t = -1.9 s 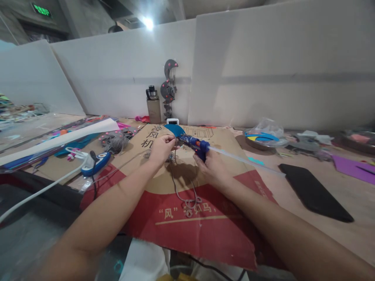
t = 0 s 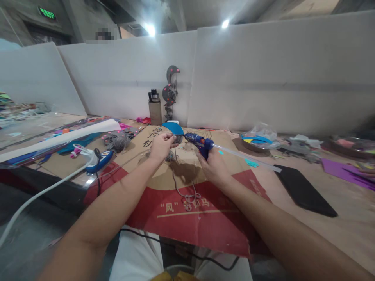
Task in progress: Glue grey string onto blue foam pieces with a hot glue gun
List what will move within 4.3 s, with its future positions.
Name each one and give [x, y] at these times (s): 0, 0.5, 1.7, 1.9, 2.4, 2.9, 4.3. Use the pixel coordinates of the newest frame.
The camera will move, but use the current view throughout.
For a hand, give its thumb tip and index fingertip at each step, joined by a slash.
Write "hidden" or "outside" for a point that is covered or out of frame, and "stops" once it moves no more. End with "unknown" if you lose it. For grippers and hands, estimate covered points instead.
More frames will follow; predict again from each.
blue foam crescent: [174, 129] [174, 129] [186, 134] [187, 135] [188, 135] [189, 135] [201, 140]
blue hot glue gun: [201, 143] hidden hidden [202, 152] stops
left hand: [178, 135]/[176, 137] [179, 134]/[175, 138] [188, 141]/[187, 142] [189, 141]/[187, 143] [189, 142]/[187, 143] [190, 142]/[189, 143] [195, 145]/[192, 145]

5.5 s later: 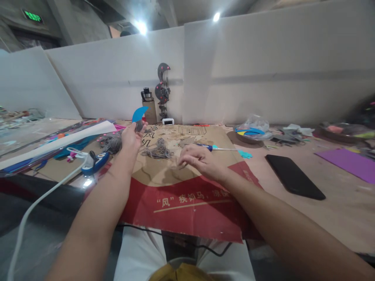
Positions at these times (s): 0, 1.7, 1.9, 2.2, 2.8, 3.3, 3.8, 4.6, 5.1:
blue foam crescent: [139, 115] [176, 131] [178, 132] [180, 132] [178, 132] [176, 130] [174, 128] [179, 132] [178, 130]
blue hot glue gun: [204, 148] [194, 137] [193, 138] [192, 138] [192, 139] [193, 137] [195, 137] [192, 139] [193, 139]
grey string: [159, 151] [169, 165] [169, 167] stops
left hand: [137, 123]/[138, 122] [172, 136]/[169, 136] [174, 136]/[170, 136] [175, 137]/[171, 137] [173, 136]/[171, 136] [172, 134]/[170, 135] [169, 133]/[167, 133] [175, 137]/[173, 137] [173, 135]/[171, 135]
right hand: [184, 153]/[181, 162] [188, 146]/[189, 145] unknown

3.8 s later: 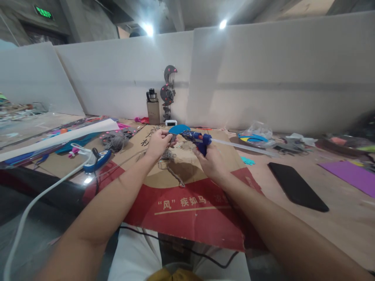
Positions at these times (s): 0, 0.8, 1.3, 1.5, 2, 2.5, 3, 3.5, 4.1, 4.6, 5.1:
blue foam crescent: [178, 130] [184, 134] [182, 132] [180, 131] [179, 129] [185, 130] [183, 130] [187, 133] stops
blue hot glue gun: [199, 140] [196, 142] [197, 142] [198, 141] [199, 148] [209, 153] stops
grey string: [171, 169] [171, 170] [170, 170] [170, 169] [169, 167] [172, 157] stops
left hand: [173, 134]/[171, 134] [179, 139]/[176, 138] [177, 137]/[175, 137] [175, 136]/[173, 136] [174, 134]/[170, 133] [178, 136]/[176, 134] stops
right hand: [195, 148]/[196, 141] [192, 151]/[192, 143] [193, 150]/[193, 142] [194, 149]/[194, 142] [195, 152]/[201, 155] [182, 147]/[187, 143] [178, 146]/[182, 142] [185, 141]/[185, 142] [189, 138]/[188, 141] stops

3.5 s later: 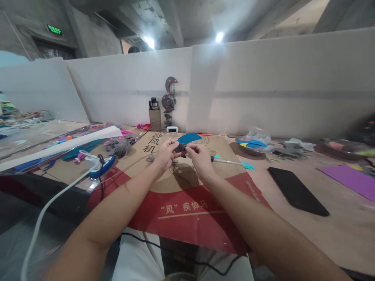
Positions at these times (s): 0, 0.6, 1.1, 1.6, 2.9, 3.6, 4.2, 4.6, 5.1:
blue foam crescent: [188, 139] [190, 140] [190, 139] [190, 139] [179, 140] [181, 137] [181, 138] [172, 134] [172, 136]
grey string: [175, 163] [176, 165] [176, 164] [176, 164] [179, 165] [177, 165] [174, 162] [171, 156] [176, 164]
left hand: [181, 142]/[177, 144] [180, 142]/[178, 144] [179, 141]/[179, 143] [180, 141]/[177, 143] [188, 147]/[187, 148] [184, 142]/[180, 143] [183, 142]/[180, 145] [175, 138]/[173, 141] [174, 139]/[173, 143]
right hand: [187, 147]/[187, 148] [190, 144]/[189, 147] [190, 143]/[190, 147] [189, 144]/[189, 147] [187, 147]/[186, 146] [189, 145]/[188, 145] [187, 145]/[189, 147] [185, 153]/[181, 157] [203, 165]/[210, 163]

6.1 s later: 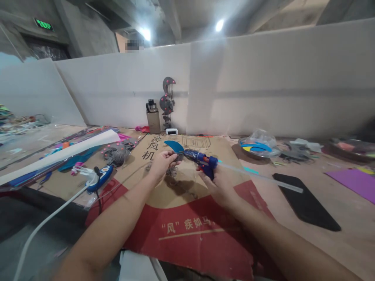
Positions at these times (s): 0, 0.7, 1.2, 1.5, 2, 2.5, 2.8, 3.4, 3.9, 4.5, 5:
blue foam crescent: [176, 147] [181, 150] [180, 149] [179, 148] [179, 148] [179, 148] [178, 148] [177, 146] [173, 144] [190, 145] [189, 140]
blue hot glue gun: [203, 160] [202, 167] [201, 166] [202, 166] [201, 167] [200, 167] [201, 167] [205, 163] [195, 156] [212, 177] [212, 177]
grey string: [173, 174] [173, 181] [173, 181] [173, 181] [173, 181] [172, 181] [172, 180] [174, 179] [175, 181] [180, 172] [185, 175]
left hand: [179, 154]/[175, 154] [185, 157]/[181, 158] [182, 157]/[180, 158] [181, 155]/[179, 156] [182, 156]/[179, 157] [183, 156]/[180, 157] [181, 155]/[179, 156] [179, 153]/[176, 154] [175, 151]/[173, 151] [186, 153]/[188, 151] [191, 147]/[190, 147]
right hand: [200, 170]/[199, 166] [201, 175]/[199, 167] [201, 175]/[200, 163] [202, 174]/[201, 164] [201, 174]/[200, 164] [201, 175]/[199, 164] [202, 175]/[200, 164] [204, 171]/[205, 167] [197, 162]/[203, 164] [189, 157]/[195, 152] [201, 150]/[200, 152]

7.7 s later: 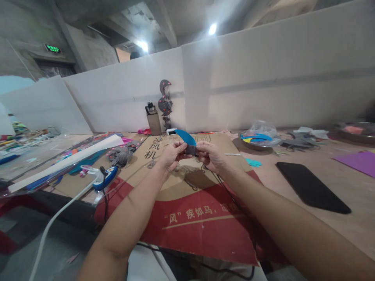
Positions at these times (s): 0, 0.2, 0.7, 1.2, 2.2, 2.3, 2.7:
blue foam crescent: [187, 138] [187, 138] [192, 137] [188, 140] [198, 140] stops
grey string: [186, 175] [187, 175] [186, 176] [160, 164] [187, 171] stops
left hand: [190, 142]/[187, 145] [189, 142]/[185, 146] [189, 144]/[184, 146] [197, 153]/[191, 149] [189, 141]/[187, 144] stops

